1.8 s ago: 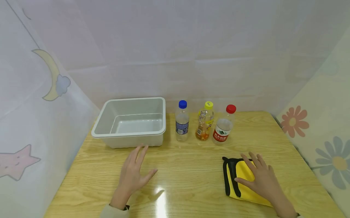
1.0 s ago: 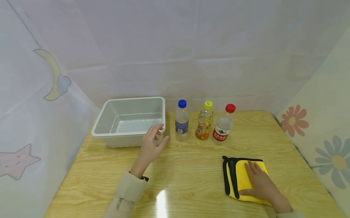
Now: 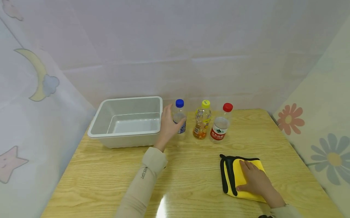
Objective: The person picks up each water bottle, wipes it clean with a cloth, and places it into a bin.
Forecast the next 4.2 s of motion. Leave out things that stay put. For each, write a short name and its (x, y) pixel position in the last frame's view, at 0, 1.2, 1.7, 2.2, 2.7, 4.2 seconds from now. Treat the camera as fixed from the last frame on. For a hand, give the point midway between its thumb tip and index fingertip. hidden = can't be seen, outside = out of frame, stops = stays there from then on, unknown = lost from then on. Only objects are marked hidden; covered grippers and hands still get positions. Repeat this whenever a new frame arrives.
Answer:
clear bottle with blue cap: (179, 121) (179, 127) (178, 138) (177, 150) (179, 158) (178, 159)
yellow cloth with black trim: (244, 179) (244, 179) (243, 180) (242, 183) (241, 182) (213, 157)
left hand: (183, 110) (184, 117) (182, 130) (182, 142) (183, 150) (178, 153)
right hand: (242, 177) (242, 177) (241, 178) (242, 182) (243, 180) (219, 156)

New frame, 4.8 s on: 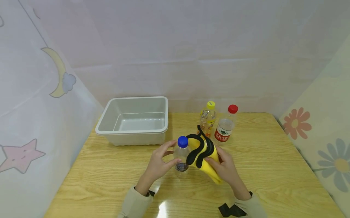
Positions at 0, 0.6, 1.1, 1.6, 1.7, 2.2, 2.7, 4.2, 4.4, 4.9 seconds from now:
yellow cloth with black trim: (205, 156) (198, 159) (198, 161) (196, 163) (195, 164) (194, 168) (195, 168) (201, 157) (201, 157) (198, 158)
right hand: (210, 154) (202, 156) (199, 158) (198, 159) (197, 160) (197, 163) (198, 163) (206, 152) (205, 151) (201, 151)

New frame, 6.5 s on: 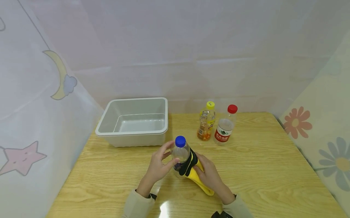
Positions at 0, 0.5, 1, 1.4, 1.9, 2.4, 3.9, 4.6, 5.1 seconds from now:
yellow cloth with black trim: (195, 170) (194, 173) (195, 173) (198, 169) (203, 162) (204, 157) (198, 161) (196, 168) (195, 171)
right hand: (197, 160) (197, 162) (198, 164) (203, 162) (207, 156) (210, 151) (201, 152) (198, 158) (197, 160)

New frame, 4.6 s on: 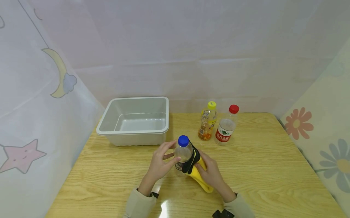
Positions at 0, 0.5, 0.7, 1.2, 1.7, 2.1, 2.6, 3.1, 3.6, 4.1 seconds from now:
yellow cloth with black trim: (196, 168) (196, 171) (196, 172) (196, 173) (203, 164) (207, 157) (206, 155) (204, 157) (204, 159) (202, 161)
right hand: (199, 157) (198, 160) (198, 161) (199, 162) (208, 157) (212, 151) (212, 148) (206, 149) (205, 150) (204, 153)

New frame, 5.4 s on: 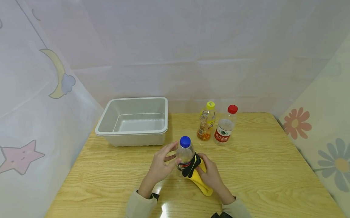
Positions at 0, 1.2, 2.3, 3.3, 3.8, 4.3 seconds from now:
yellow cloth with black trim: (197, 173) (200, 171) (205, 156) (202, 158) (201, 159) (199, 162)
right hand: (200, 162) (205, 164) (211, 150) (203, 147) (201, 149) (200, 152)

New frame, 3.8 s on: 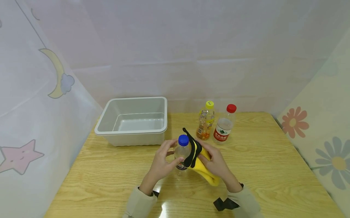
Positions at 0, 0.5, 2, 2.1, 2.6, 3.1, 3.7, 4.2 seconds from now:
yellow cloth with black trim: (200, 158) (199, 160) (195, 172) (195, 172) (198, 169) (204, 161) (205, 156) (202, 157)
right hand: (200, 148) (199, 151) (199, 160) (199, 161) (203, 160) (211, 154) (210, 149) (206, 149)

